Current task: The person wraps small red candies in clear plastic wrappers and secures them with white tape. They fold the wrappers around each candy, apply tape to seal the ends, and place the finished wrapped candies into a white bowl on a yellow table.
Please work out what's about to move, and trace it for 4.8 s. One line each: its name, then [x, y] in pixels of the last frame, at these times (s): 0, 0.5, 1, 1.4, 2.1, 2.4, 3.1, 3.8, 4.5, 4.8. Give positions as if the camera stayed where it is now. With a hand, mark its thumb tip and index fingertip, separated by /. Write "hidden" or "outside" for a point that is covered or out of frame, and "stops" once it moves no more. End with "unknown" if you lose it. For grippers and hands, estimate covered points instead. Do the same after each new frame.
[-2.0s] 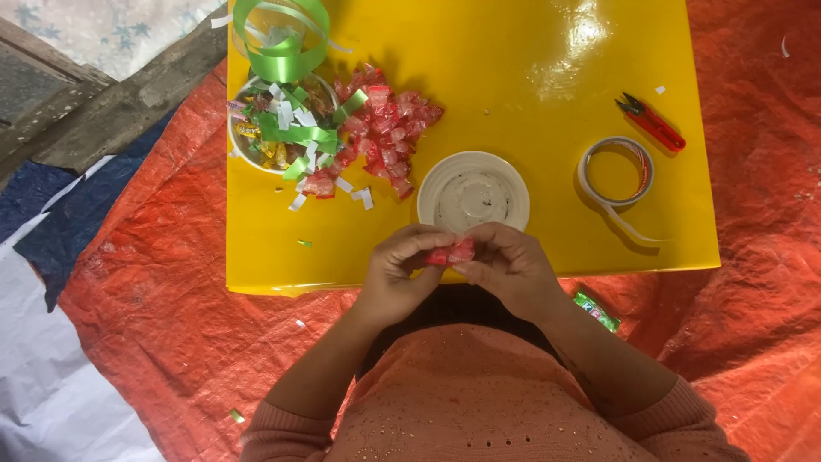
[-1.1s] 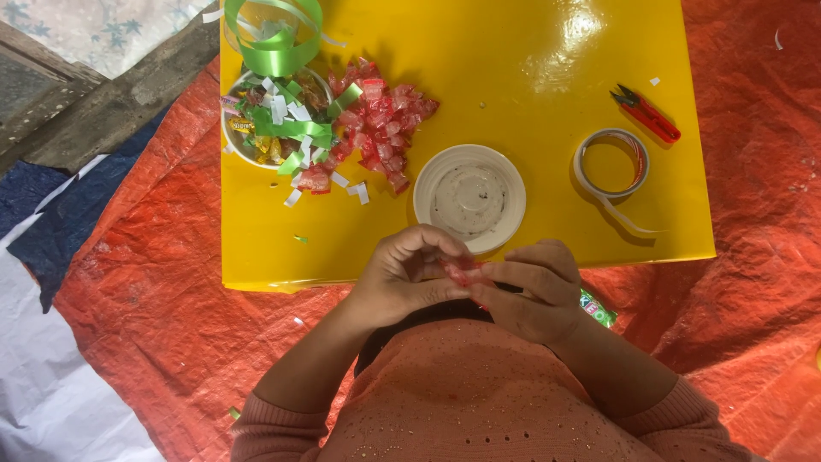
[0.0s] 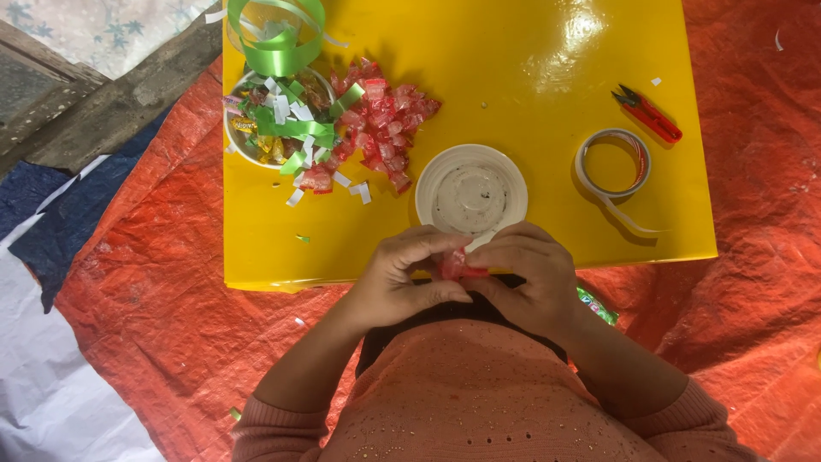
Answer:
red wrapped candy: [450, 264] [447, 264] [448, 264] [451, 251] [466, 239] [468, 238] [475, 226] [485, 285] [485, 227] [485, 219]
red wrapped candy: [472, 269] [470, 256] [470, 258] [474, 248] [488, 231] [490, 231] [501, 219] [510, 288] [510, 225] [510, 218]
left hand: [470, 296]/[472, 237] [458, 277]/[463, 252] [456, 276]/[457, 256] [455, 264]/[454, 246] [471, 253]/[475, 222] [466, 250]/[468, 205] [482, 243]/[485, 216] [473, 276]/[475, 280] [489, 238]/[490, 224] [490, 231]/[494, 214]
right hand: [463, 272]/[466, 264] [461, 271]/[463, 256] [464, 272]/[462, 261] [470, 260]/[467, 245] [490, 238]/[481, 224] [493, 239]/[484, 218] [498, 226]/[492, 212] [502, 283]/[493, 281] [505, 230]/[498, 221] [504, 228]/[495, 218]

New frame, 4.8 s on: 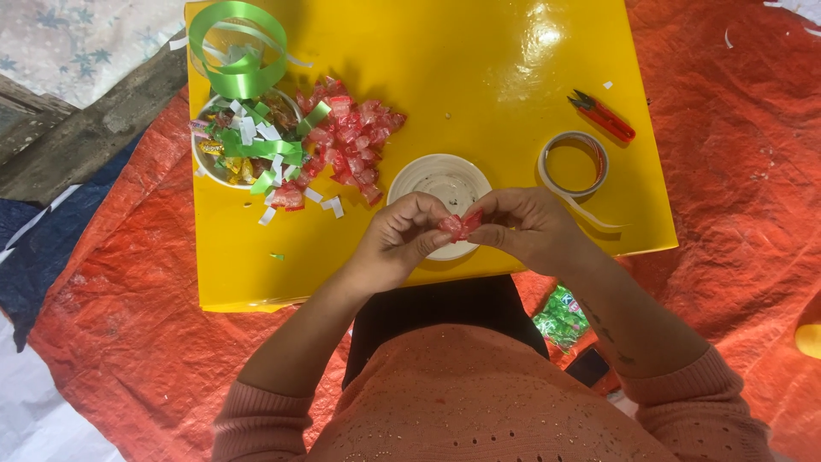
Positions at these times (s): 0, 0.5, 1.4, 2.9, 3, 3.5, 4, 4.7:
red wrapped candy: [450, 226] [442, 238] [445, 229] [433, 200] [432, 200] [441, 231] [439, 238] [448, 231]
red wrapped candy: [470, 223] [461, 226] [465, 220] [506, 153] [507, 156] stops
left hand: [455, 237]/[458, 220] [449, 257]/[448, 234] [453, 250]/[452, 227] [429, 213]/[434, 195] [426, 213]/[431, 194] [432, 241]/[440, 220] [446, 256]/[443, 232] [446, 246]/[450, 232]
right hand: [469, 233]/[460, 224] [468, 232]/[456, 222] [466, 227]/[460, 219] [511, 158]/[518, 145] [511, 146]/[517, 138] [445, 248]/[448, 233] [458, 251]/[461, 244] [452, 244]/[448, 229]

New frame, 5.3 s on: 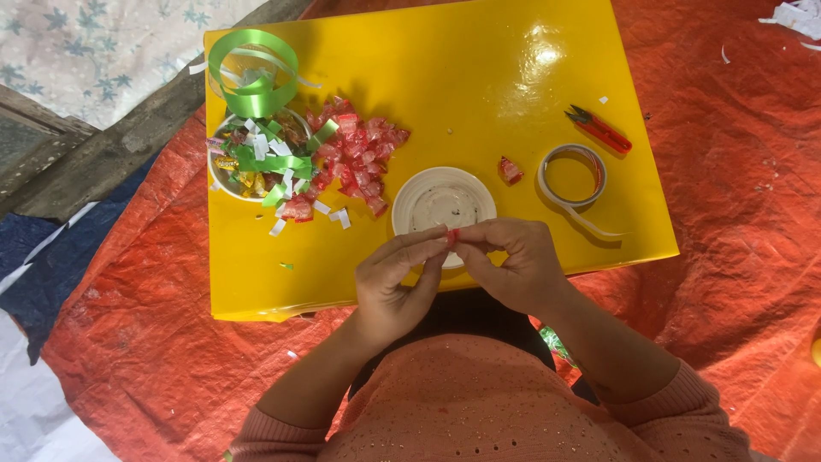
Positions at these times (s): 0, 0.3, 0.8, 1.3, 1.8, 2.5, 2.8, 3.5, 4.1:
red wrapped candy: [452, 237] [456, 240] [445, 235] [450, 239] [450, 239] [452, 255] [441, 237] [447, 237] [431, 246]
left hand: [449, 249]/[453, 240] [454, 251]/[459, 235] [447, 249]/[443, 224] [451, 253]/[453, 234] [447, 253]/[449, 229] [449, 258]/[452, 241] [437, 243]/[435, 226] [438, 241]/[441, 227] [438, 248]/[431, 237]
right hand: [462, 243]/[449, 235] [463, 243]/[455, 235] [457, 251]/[446, 238] [461, 248]/[455, 239] [465, 255]/[449, 247] [471, 262]/[454, 261] [470, 249]/[464, 234] [455, 239]/[450, 237] [501, 210]/[498, 208]

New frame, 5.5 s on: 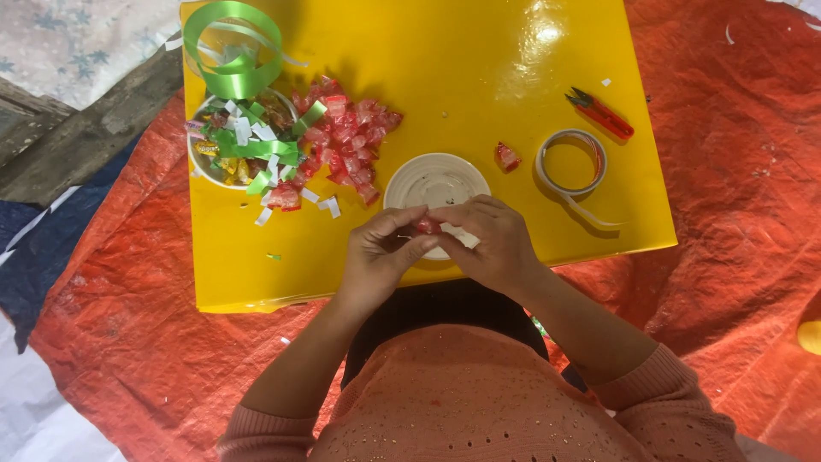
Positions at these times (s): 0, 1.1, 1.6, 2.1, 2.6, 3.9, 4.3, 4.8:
red wrapped candy: [426, 226] [439, 221] [434, 208] stops
left hand: [439, 241]/[429, 209] [434, 230]/[429, 201] [434, 223]/[424, 182] [435, 223]/[428, 187] [435, 222]/[428, 190] [436, 223]/[429, 198] [437, 222]/[432, 205] [441, 227]/[439, 213]
right hand: [432, 233]/[429, 214] [444, 222]/[444, 213] [437, 205]/[433, 200] [440, 201]/[436, 200] [443, 202]/[438, 203] [439, 198]/[438, 198] stops

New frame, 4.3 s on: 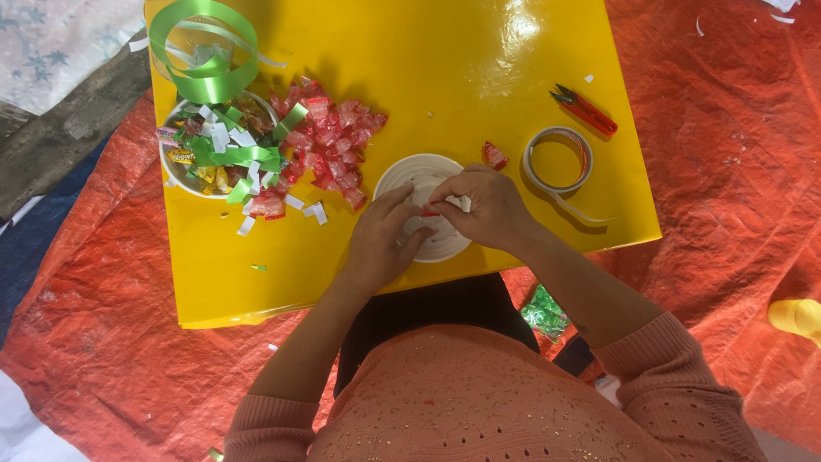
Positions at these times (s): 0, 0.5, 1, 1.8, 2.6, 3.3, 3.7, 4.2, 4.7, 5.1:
left hand: [427, 226]/[422, 208] [432, 230]/[430, 216] [431, 230]/[428, 215] [436, 231]/[427, 213] [427, 221]/[424, 205] [432, 229]/[428, 218] [435, 227]/[424, 214] [429, 227]/[422, 214] [431, 215]/[419, 185] [429, 218]/[419, 190]
right hand: [437, 201]/[432, 202] [434, 202]/[431, 200] [435, 204]/[429, 203] [433, 211]/[429, 201] [442, 209]/[437, 202] [434, 209]/[429, 209] [432, 209]/[432, 207] [433, 203]/[432, 186] [493, 152]/[496, 135] [493, 158]/[494, 144]

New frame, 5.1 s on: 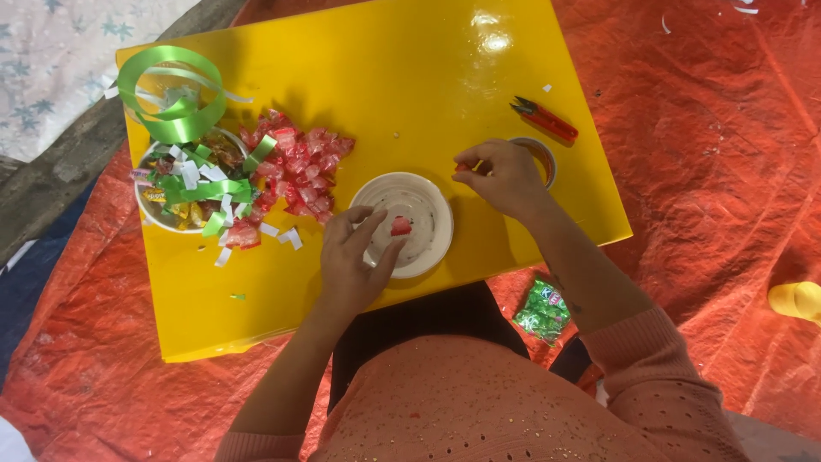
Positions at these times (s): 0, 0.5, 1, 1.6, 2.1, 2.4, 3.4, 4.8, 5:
red wrapped candy: [463, 169] [434, 233] [430, 248] [423, 257] [471, 175] [464, 170] [447, 174] stops
red wrapped candy: hidden hidden hidden hidden hidden hidden hidden [339, 207] [343, 232]
left hand: [396, 237]/[384, 211] [397, 234]/[398, 224] [398, 235]/[397, 219] [421, 266]/[420, 253] [405, 233]/[384, 202] [406, 233]/[403, 229] [276, 219]/[273, 209] [302, 190]/[292, 177] [302, 194]/[289, 179]
right hand: [457, 174]/[458, 160] [445, 222]/[433, 222] [454, 247]/[437, 246] [436, 256]/[429, 253] [469, 172]/[469, 156] [462, 166]/[462, 148] [317, 211]/[314, 206] [346, 220]/[340, 200] [349, 238]/[344, 227]

